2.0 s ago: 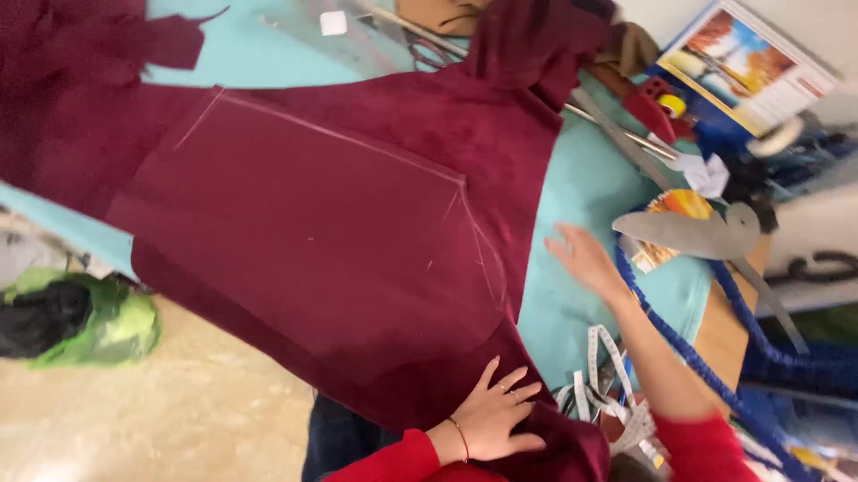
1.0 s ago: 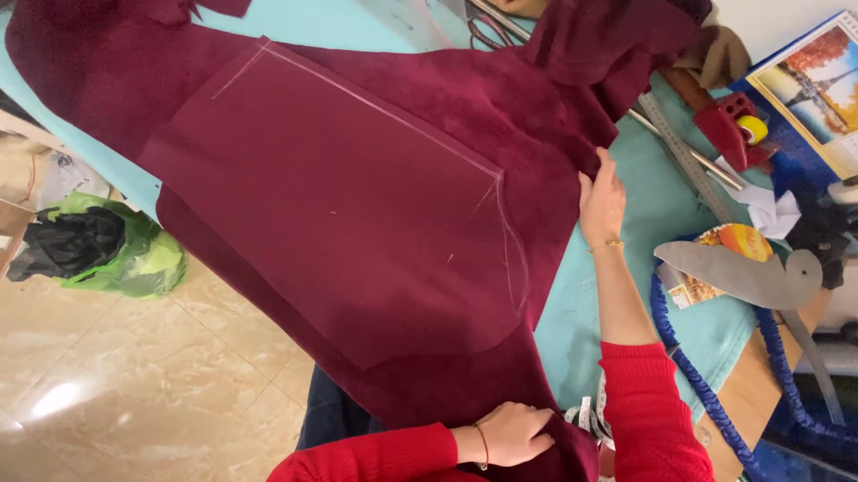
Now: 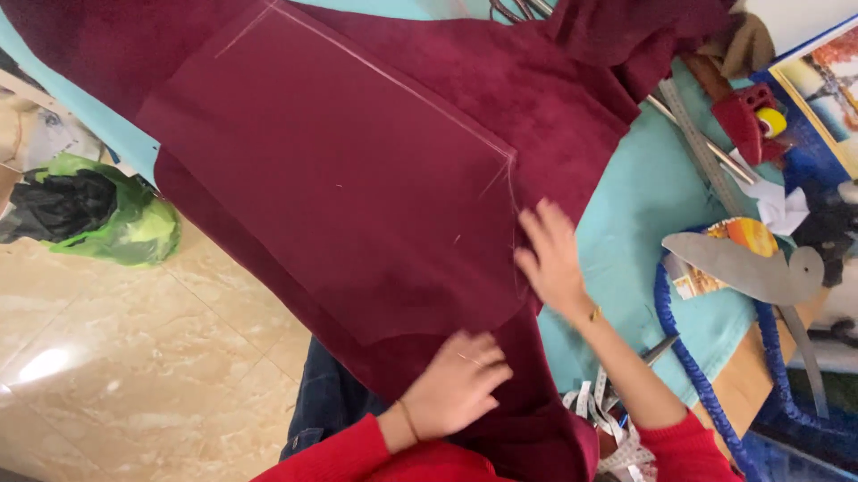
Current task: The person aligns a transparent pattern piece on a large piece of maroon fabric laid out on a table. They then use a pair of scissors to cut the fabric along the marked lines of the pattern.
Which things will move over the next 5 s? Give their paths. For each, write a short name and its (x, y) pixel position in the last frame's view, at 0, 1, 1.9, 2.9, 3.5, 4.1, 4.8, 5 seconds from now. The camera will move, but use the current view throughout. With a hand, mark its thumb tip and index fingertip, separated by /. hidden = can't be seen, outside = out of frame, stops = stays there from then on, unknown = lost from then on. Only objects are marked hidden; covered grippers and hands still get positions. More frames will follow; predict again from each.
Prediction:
chalk-marked maroon pattern piece: (343, 181) (343, 181) (343, 181) (351, 174) (347, 181) (368, 187) (378, 192) (387, 183)
left hand: (497, 405)/(507, 375) (488, 345)/(494, 296) (290, 150)/(255, 118) (488, 362)/(512, 327) (468, 313)/(487, 294) (494, 334)/(500, 308) (505, 349)/(516, 309) (389, 217)/(381, 188)
right hand: (518, 250)/(525, 215) (542, 325)/(522, 326) (558, 295)/(566, 278) (533, 296)/(540, 275) (508, 188)/(525, 174) (531, 197)/(540, 182) (536, 193)/(547, 178) (538, 199)/(556, 177)

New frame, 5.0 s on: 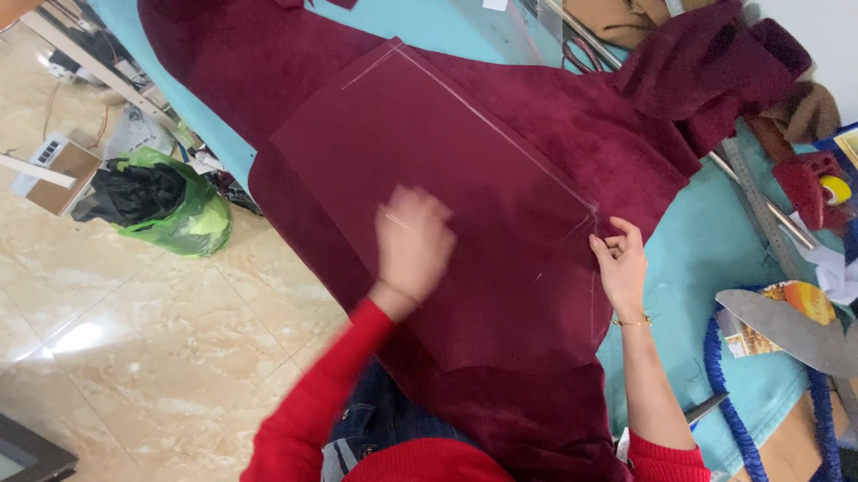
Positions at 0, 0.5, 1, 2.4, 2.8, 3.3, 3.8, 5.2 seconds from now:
left hand: (451, 240)/(448, 213) (294, 143)/(273, 151) (299, 137)/(276, 127) (468, 369)/(485, 357) (470, 345)/(474, 348) (396, 178)/(392, 169) (340, 99)/(322, 97) (564, 428)/(573, 397)
right hand: (594, 239)/(613, 220) (607, 234)/(615, 218) (602, 236)/(614, 220) (613, 290)/(626, 274) (612, 309)/(626, 286) (605, 314)/(621, 292) (586, 328)/(618, 296) (605, 351)/(603, 335)

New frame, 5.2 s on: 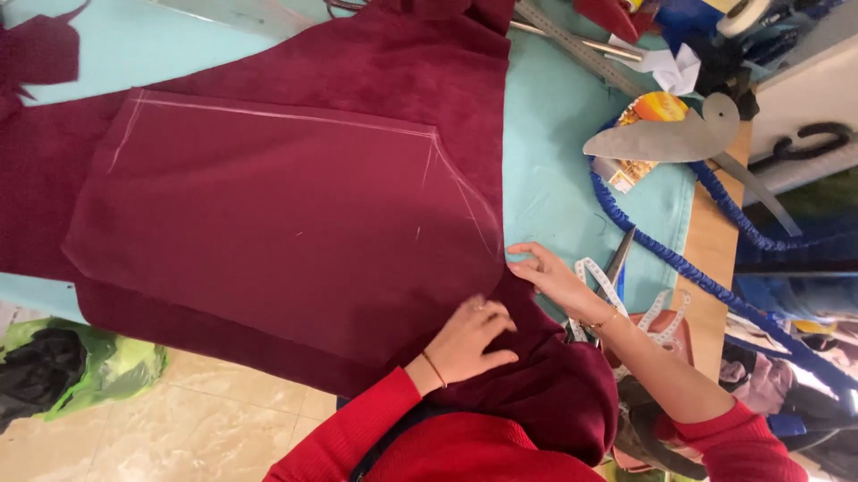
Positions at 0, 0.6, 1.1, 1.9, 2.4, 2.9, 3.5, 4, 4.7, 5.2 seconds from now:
left hand: (516, 357)/(512, 325) (515, 321)/(519, 271) (427, 335)/(407, 291) (427, 402)/(424, 374) (235, 342)/(235, 322) (108, 242)/(53, 218) (50, 219)/(36, 210) (81, 162)/(61, 155) (103, 137)/(83, 116) (94, 232)/(66, 214)
right hand: (516, 268)/(511, 253) (498, 225)/(496, 198) (458, 215)/(453, 181) (500, 410)/(477, 376) (459, 325)/(483, 299) (465, 280)/(494, 267) (471, 278)/(494, 268) (459, 274)/(487, 268) (481, 267)/(483, 287) (446, 294)/(458, 290)

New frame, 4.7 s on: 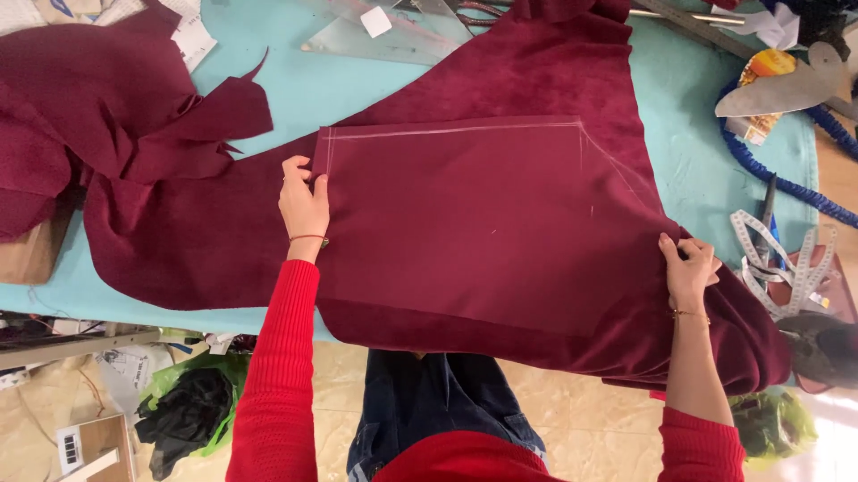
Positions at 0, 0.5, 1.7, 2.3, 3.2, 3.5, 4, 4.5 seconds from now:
chalk-marked maroon pattern piece: (483, 224) (486, 225) (478, 228) (494, 218) (476, 239) (474, 237) (465, 233) (456, 236)
left hand: (322, 177)/(307, 162) (331, 261)/(303, 250) (628, 256)/(635, 222) (597, 267)/(600, 237) (336, 144)/(324, 147) (333, 149)/(322, 154) (328, 195)/(311, 199) (319, 191)/(305, 210)
right hand: (661, 234)/(662, 253) (648, 262)/(650, 258) (662, 256)/(670, 260) (681, 254)/(709, 235) (674, 251)/(680, 240) (668, 253)/(679, 241) (685, 250)/(680, 238) (683, 250)/(682, 238)

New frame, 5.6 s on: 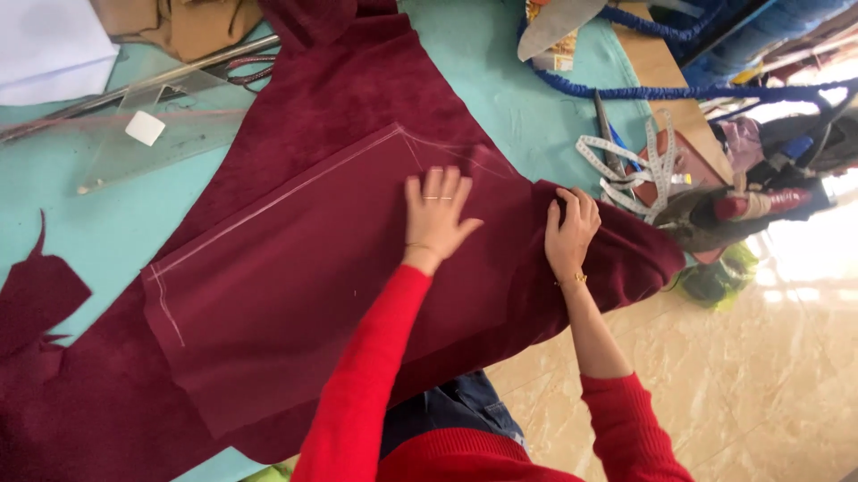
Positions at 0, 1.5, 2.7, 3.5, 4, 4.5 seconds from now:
left hand: (480, 221)/(468, 176) (202, 348)/(164, 333) (186, 360)/(152, 348) (190, 356)/(149, 346) (166, 390)/(133, 383) (270, 362)/(231, 339)
right hand: (553, 203)/(558, 192) (556, 252)/(551, 242) (504, 288)/(498, 278) (503, 272)/(510, 260) (547, 230)/(557, 206) (533, 247)/(544, 222)

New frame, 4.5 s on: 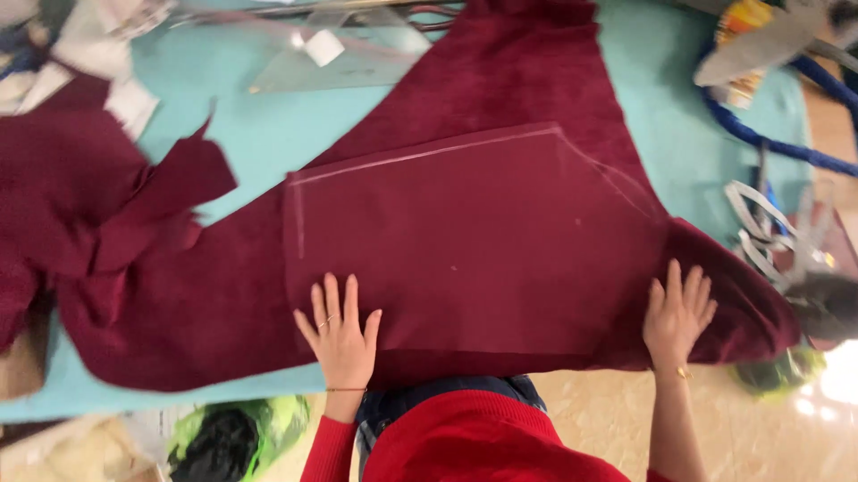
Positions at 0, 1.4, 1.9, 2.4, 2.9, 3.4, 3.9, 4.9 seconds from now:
chalk-marked maroon pattern piece: (449, 249) (586, 196) (707, 256) (572, 290) (475, 247) (483, 237) (473, 237) (464, 230)
left hand: (377, 311)/(351, 279) (539, 283)/(535, 274) (599, 271)/(590, 237) (356, 263)/(370, 243) (357, 175)/(349, 169) (331, 177)/(325, 184) (353, 160)/(345, 165) (429, 338)/(425, 290)
right hand: (656, 285)/(676, 264) (596, 207)/(561, 201) unknown

